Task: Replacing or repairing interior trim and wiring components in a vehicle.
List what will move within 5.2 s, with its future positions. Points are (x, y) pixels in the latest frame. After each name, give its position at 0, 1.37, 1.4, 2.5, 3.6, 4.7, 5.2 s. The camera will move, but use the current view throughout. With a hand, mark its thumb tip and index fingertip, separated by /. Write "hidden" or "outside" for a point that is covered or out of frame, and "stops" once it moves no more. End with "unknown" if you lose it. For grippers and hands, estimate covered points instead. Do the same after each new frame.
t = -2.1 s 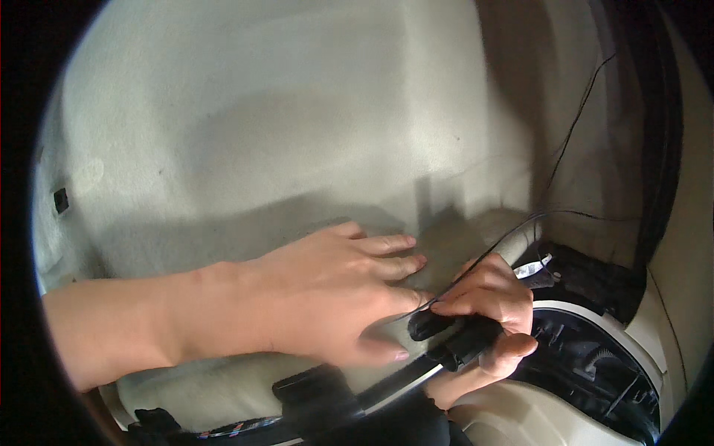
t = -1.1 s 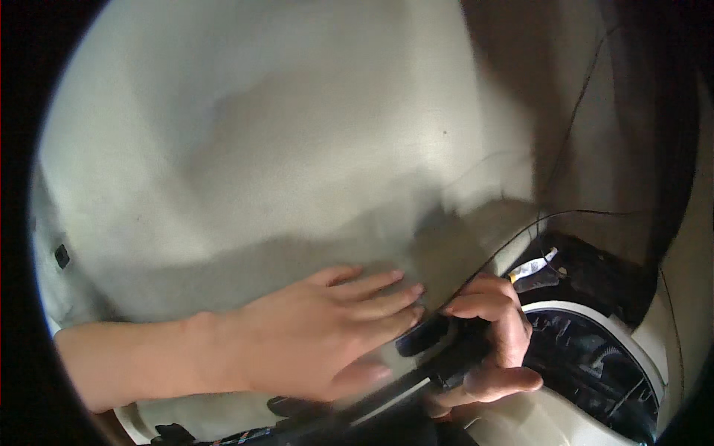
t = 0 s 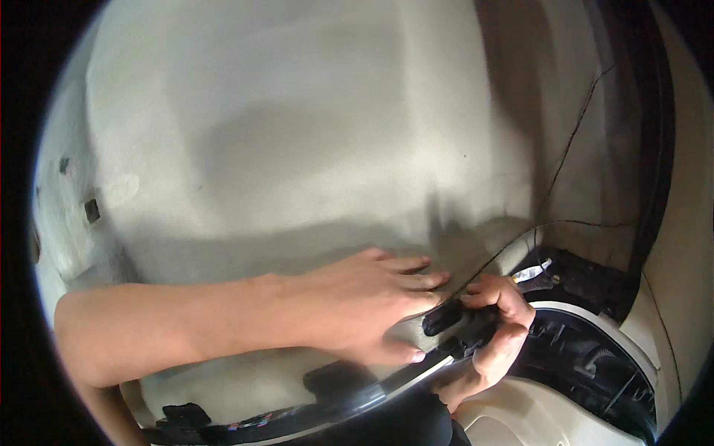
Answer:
left hand: (411, 356)/(437, 296) (413, 355)/(442, 283) (412, 355)/(441, 282) (446, 316)/(450, 273) (357, 341)/(351, 271) (447, 265)/(443, 248) (124, 200)/(122, 153)
right hand: (519, 339)/(476, 298) (462, 310)/(455, 312) (460, 306)/(455, 312) (527, 370)/(494, 351) (532, 340)/(499, 322) (475, 264)/(472, 257) (420, 280)/(441, 262)

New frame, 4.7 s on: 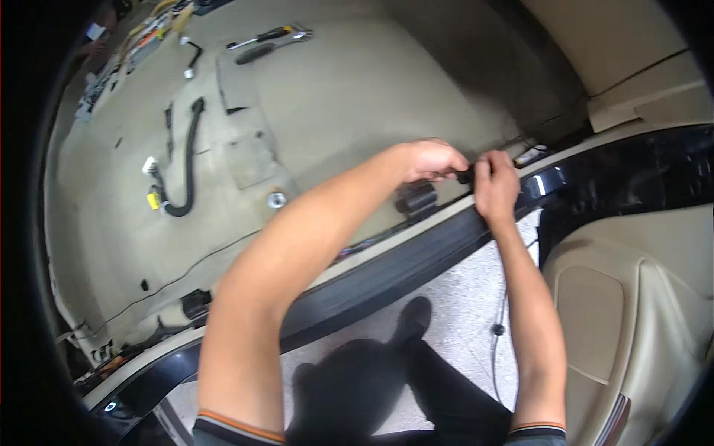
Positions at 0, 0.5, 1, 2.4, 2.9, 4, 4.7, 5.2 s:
left hand: (466, 168)/(466, 170) (277, 171)/(274, 151) (264, 187)/(268, 167) (448, 192)/(456, 185) (451, 208)/(472, 196) (459, 189)/(474, 183) (448, 196)/(468, 185) unknown
right hand: (481, 159)/(482, 162) (452, 179)/(463, 170) (453, 186)/(461, 180) (483, 179)/(481, 173) (494, 187)/(489, 180) (481, 186)/(488, 177) (482, 168)/(486, 172) (490, 168)/(489, 167)

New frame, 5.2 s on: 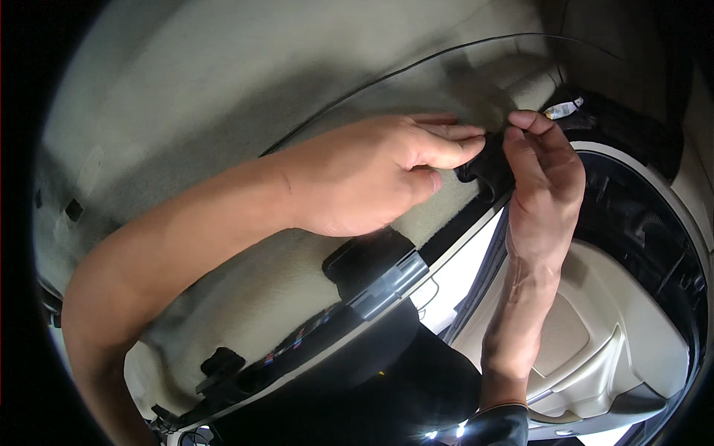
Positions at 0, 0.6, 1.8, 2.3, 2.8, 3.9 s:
right hand: (515, 129)/(507, 119) (479, 141)/(477, 148) (590, 191)/(510, 152) (484, 170)/(470, 141) (474, 159)/(464, 140) (483, 141)/(476, 140)

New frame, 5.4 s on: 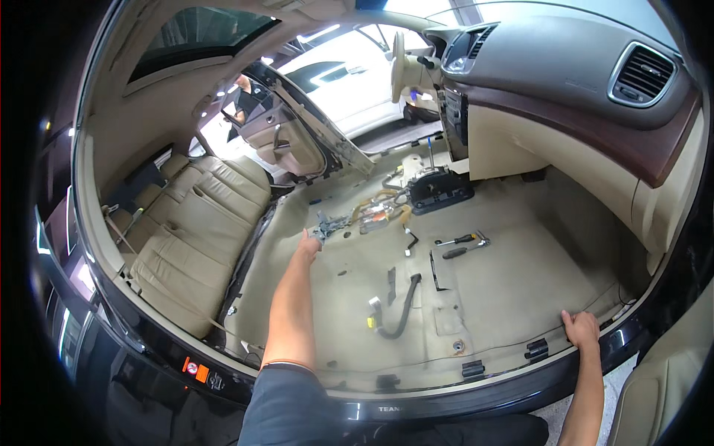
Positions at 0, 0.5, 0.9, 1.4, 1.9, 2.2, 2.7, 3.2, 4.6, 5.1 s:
blue-handled trim clip removal tool: (343, 199) (343, 199) (343, 199) (343, 199) (343, 199) (343, 199) (343, 199) (343, 199) (572, 308) (571, 311)
left hand: (322, 239)/(308, 226) (317, 236)/(321, 238) (333, 296)/(325, 300) (369, 322)/(367, 329) (371, 322)/(369, 327) (372, 322)/(371, 328) (358, 314)/(356, 319) (358, 233)/(330, 231) (570, 334)/(558, 348) (554, 343)/(542, 357)
right hand: (568, 315)/(575, 329) (566, 312)/(573, 323) (550, 304)/(555, 315) (567, 319)/(573, 334) (569, 320)/(573, 332) (570, 319)/(573, 332) (562, 314)/(566, 321) (565, 313)/(568, 320) (586, 326)/(592, 305) (550, 346)/(547, 327)

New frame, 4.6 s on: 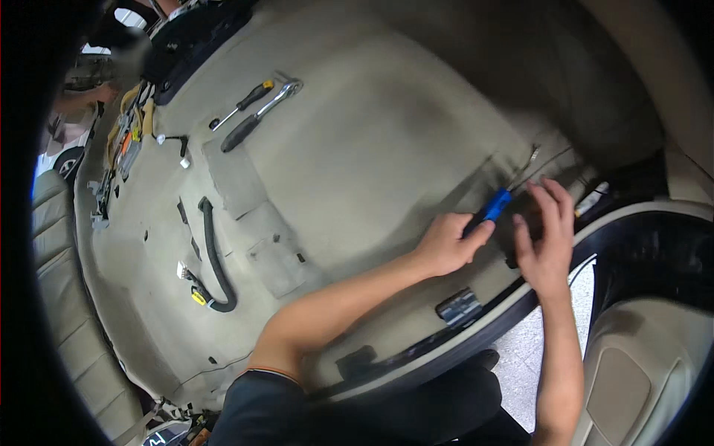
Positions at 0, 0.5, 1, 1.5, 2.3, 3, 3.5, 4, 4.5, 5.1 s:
blue-handled trim clip removal tool: (500, 201) (511, 229) (635, 100) (633, 323) (488, 357) (468, 344) (465, 329) (461, 328) (475, 342) (527, 366)
left hand: (494, 228)/(475, 247) (474, 261)/(456, 280) (490, 244)/(498, 252) (496, 284)/(513, 259) (485, 286)/(510, 259) (480, 272)/(511, 247) (484, 269)/(512, 241) (489, 271)/(515, 241) (483, 285)/(514, 245) (479, 322)/(466, 314)
right hand: (524, 219)/(533, 185) (470, 279)/(456, 244) (575, 131)/(557, 102) (637, 343)/(602, 265) (463, 354)/(474, 343) (471, 361)/(467, 342) (475, 348)/(447, 337) (464, 341)/(443, 332) (472, 346)/(448, 336) (513, 369)/(489, 354)

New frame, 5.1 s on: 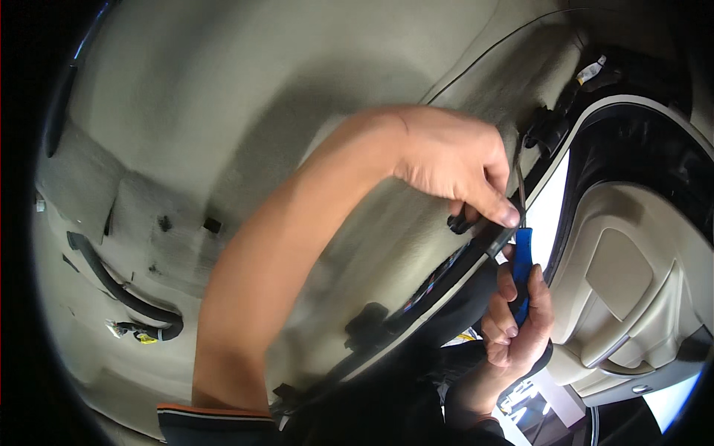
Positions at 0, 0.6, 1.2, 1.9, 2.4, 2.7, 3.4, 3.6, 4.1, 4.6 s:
blue-handled trim clip removal tool: (523, 240) (530, 270) (517, 236) (512, 234) (510, 222) (514, 197) (496, 162) (502, 168) (491, 170) (468, 114)
left hand: (512, 229)/(476, 210) (534, 249)/(492, 240) (507, 221)/(470, 220) (473, 162)/(519, 119) (472, 164)/(520, 118) (467, 162)/(516, 117) (511, 161)/(537, 124) (492, 150)/(522, 120) (473, 155)/(514, 121) (479, 96)/(497, 73)
right hand: (544, 268)/(507, 250) (550, 285)/(515, 275) (538, 268)/(500, 250) (531, 264)/(489, 251) (528, 249)/(489, 230) (517, 200)/(467, 224) (470, 135)/(432, 164) (479, 151)/(460, 170) (466, 158)/(453, 179) (465, 76)/(428, 86)

